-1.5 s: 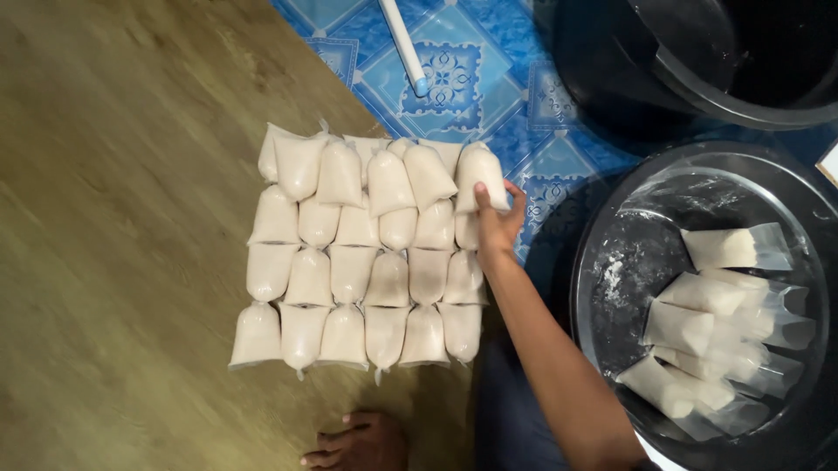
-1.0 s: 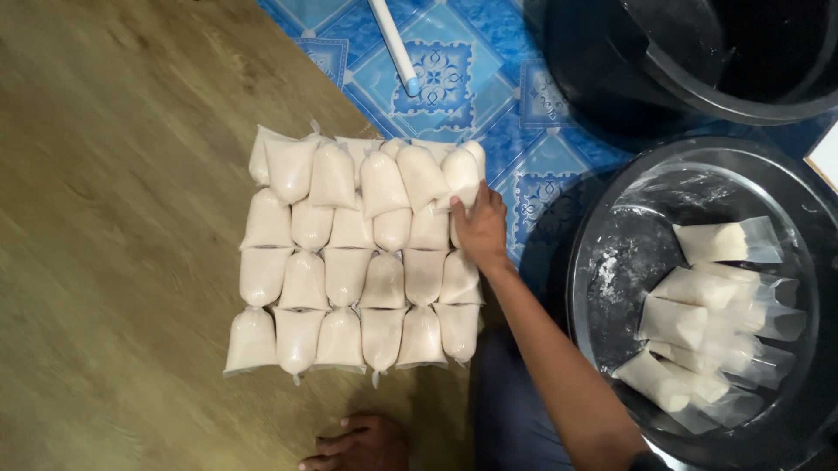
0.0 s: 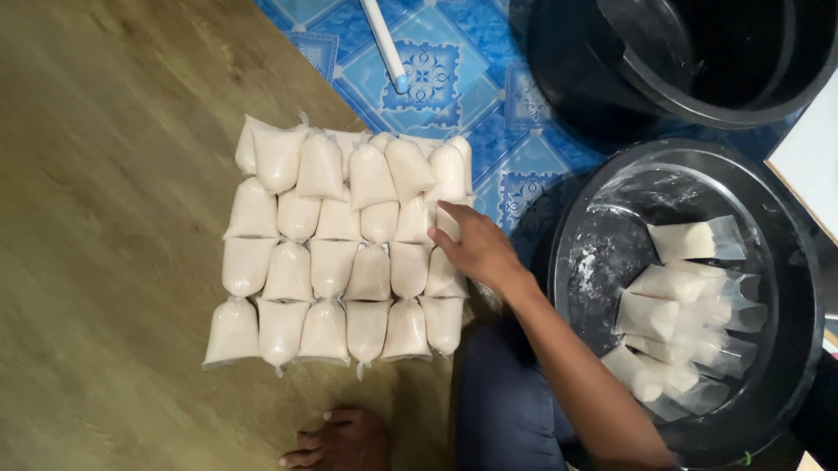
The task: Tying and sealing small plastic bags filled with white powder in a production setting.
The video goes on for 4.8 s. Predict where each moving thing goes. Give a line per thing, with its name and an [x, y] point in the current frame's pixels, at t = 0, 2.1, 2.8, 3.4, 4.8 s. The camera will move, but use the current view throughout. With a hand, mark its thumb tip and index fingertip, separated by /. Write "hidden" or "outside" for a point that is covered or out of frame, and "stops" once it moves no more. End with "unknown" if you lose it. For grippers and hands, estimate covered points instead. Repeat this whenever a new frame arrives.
open plastic bag of white powder: [691, 241] [691, 241] [691, 241] [691, 242] outside
left hand: [326, 416]/[295, 438] [458, 404]/[433, 403] [764, 291]/[768, 289] [737, 236]/[735, 237] outside
right hand: [431, 233]/[442, 203] [744, 451]/[727, 434] [829, 307]/[817, 294] [740, 257]/[732, 257] outside

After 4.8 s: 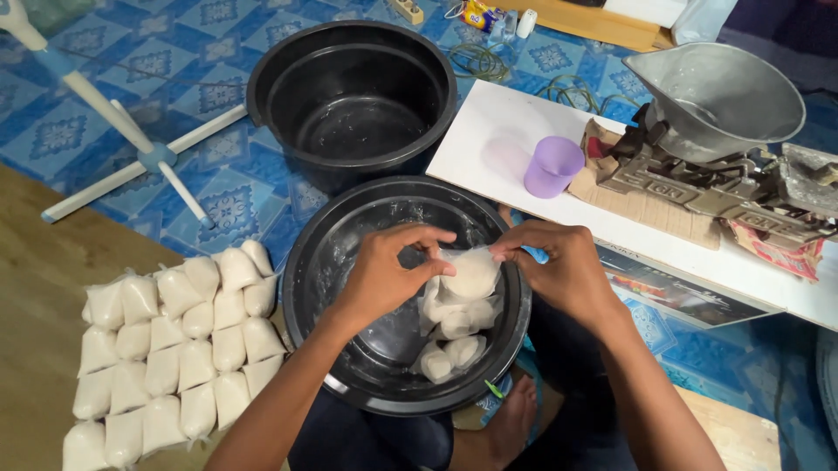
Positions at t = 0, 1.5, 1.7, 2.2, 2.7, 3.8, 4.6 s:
open plastic bag of white powder: [470, 272] [485, 320] [482, 319] [479, 307] [484, 320] [470, 324] [476, 367]
left hand: [451, 269]/[454, 238] [480, 291]/[495, 292] [477, 293]/[490, 294] [485, 384]/[481, 261] [500, 355]/[480, 323] [488, 355]/[481, 328] [483, 399]/[486, 370]
right hand: [499, 252]/[494, 251] [505, 349]/[506, 271] [508, 305]/[509, 304] [495, 274]/[490, 287] [529, 321]/[525, 272] [545, 300]/[536, 271] [480, 422]/[538, 389]

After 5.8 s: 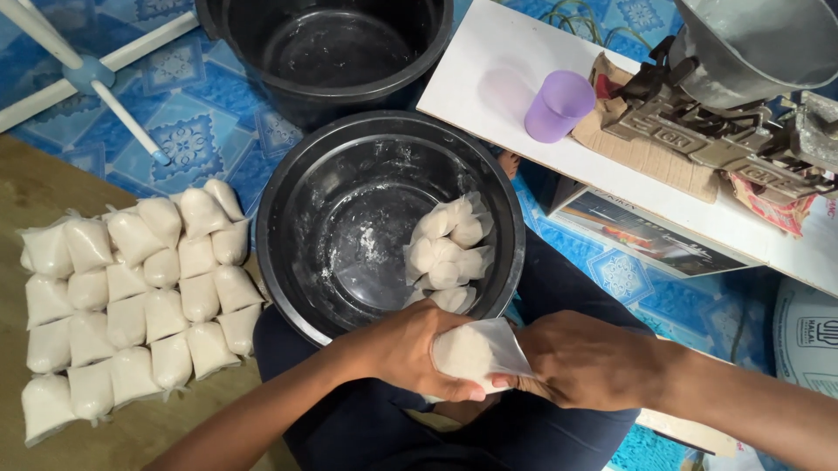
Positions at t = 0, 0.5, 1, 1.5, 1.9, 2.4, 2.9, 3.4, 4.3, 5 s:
open plastic bag of white powder: [473, 353] [471, 367] [474, 351] [492, 276] [489, 270] [492, 288] [501, 305] [494, 305] [488, 334] [484, 367]
left hand: [476, 399]/[486, 344] [473, 412]/[461, 371] [477, 396]/[501, 349] [529, 311]/[487, 238] [508, 300]/[490, 254] [509, 324]/[503, 272] [527, 330]/[510, 267] [507, 341]/[499, 303] [511, 370]/[507, 329] [493, 405]/[500, 356]
right hand: [499, 389]/[504, 381] [516, 404]/[552, 393] [512, 386]/[564, 397] [486, 269]/[530, 329] [575, 229]/[494, 334] [522, 269]/[532, 258] [507, 277]/[513, 280] [542, 345]/[545, 278] [511, 365]/[570, 365] [515, 395]/[572, 394]

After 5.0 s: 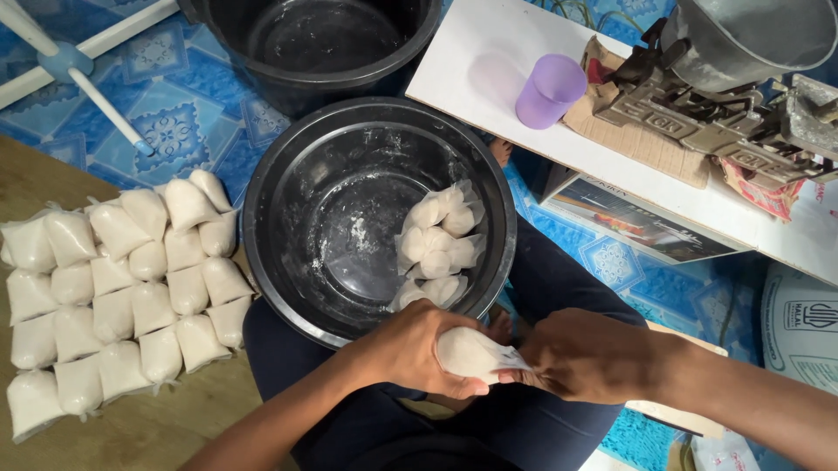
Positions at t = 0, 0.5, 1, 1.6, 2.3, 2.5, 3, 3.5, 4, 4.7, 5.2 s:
open plastic bag of white powder: [473, 355] [475, 361] [485, 355] [501, 308] [483, 278] [500, 285] [495, 268] [513, 265] [502, 264] [494, 302] [492, 343]
left hand: [481, 393]/[489, 343] [482, 400]/[487, 351] [488, 395]/[494, 338] [519, 338]/[510, 297] [493, 278]/[493, 265] [498, 269]/[491, 262] [484, 253]/[476, 253] [489, 246]/[476, 237] [463, 313]/[456, 196] [499, 326]/[508, 292] [500, 383]/[486, 357]
right hand: [504, 382]/[561, 380] [518, 388]/[570, 386] [531, 379]/[579, 384] [524, 347]/[519, 287] [511, 261]/[500, 259] [513, 261]/[503, 246] [535, 245]/[536, 239] [533, 230]/[526, 240] [526, 242]/[525, 245] [549, 337]/[538, 270] [495, 402]/[562, 359]

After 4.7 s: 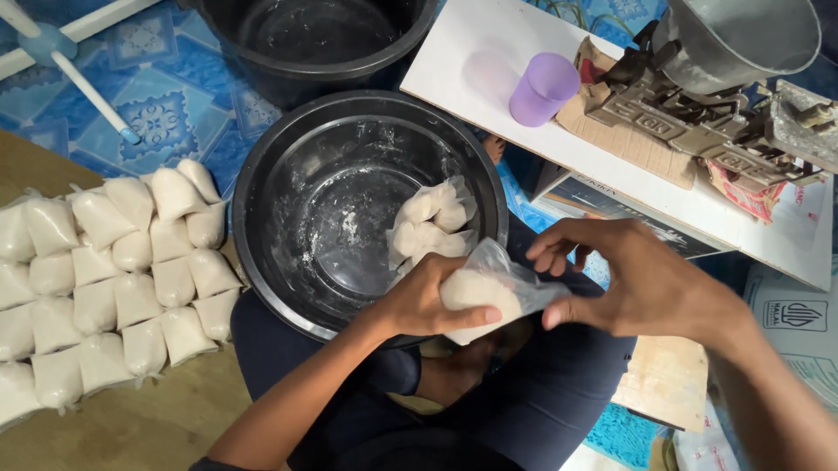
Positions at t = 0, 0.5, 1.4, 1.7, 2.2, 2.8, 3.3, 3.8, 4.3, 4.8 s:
open plastic bag of white powder: [487, 294] [485, 334] [473, 377] [471, 379] [482, 362] [469, 281] [479, 268] [488, 255] stops
left hand: [493, 318]/[501, 285] [493, 373]/[479, 349] [470, 402]/[479, 362] [466, 408]/[479, 364] [479, 389]/[484, 347] [480, 290]/[469, 282] [487, 275]/[478, 236] [479, 236]/[478, 235] [451, 235]/[447, 222] [486, 270]/[485, 208]
right hand: [542, 328]/[532, 262] [487, 393]/[554, 350] [498, 384]/[562, 374] [496, 392]/[567, 391] [506, 368]/[571, 368] [495, 300]/[502, 239] [508, 254]/[510, 258] [523, 234]/[527, 237] [516, 228]/[522, 231] [522, 229]/[523, 231]

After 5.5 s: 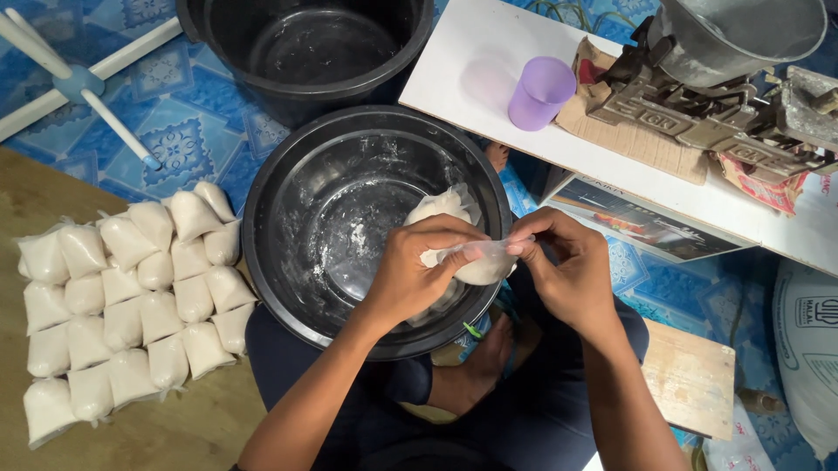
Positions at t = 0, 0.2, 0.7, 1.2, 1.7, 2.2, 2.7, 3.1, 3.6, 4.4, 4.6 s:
open plastic bag of white powder: [482, 263] [477, 264] [470, 263] [473, 255] [481, 292] [470, 271] [457, 278] [465, 300] [462, 325] [458, 344] [455, 348]
left hand: [480, 245]/[487, 250] [480, 240]/[484, 244] [469, 249]/[471, 238] [426, 225]/[429, 196] [487, 343]/[501, 211] [500, 304]/[478, 261] [492, 305]/[465, 281] [490, 339]/[467, 305] [487, 359]/[474, 331] [471, 375]/[451, 357] [465, 382]/[455, 361]
right hand: [507, 238]/[511, 239] [502, 250]/[501, 226] [490, 238]/[497, 227] [505, 229]/[507, 228] [489, 271]/[498, 281] [500, 216]/[472, 198] [495, 260]/[497, 238] [500, 359]/[520, 292] [493, 334]/[523, 339] [505, 366]/[528, 361] [505, 371]/[541, 367]

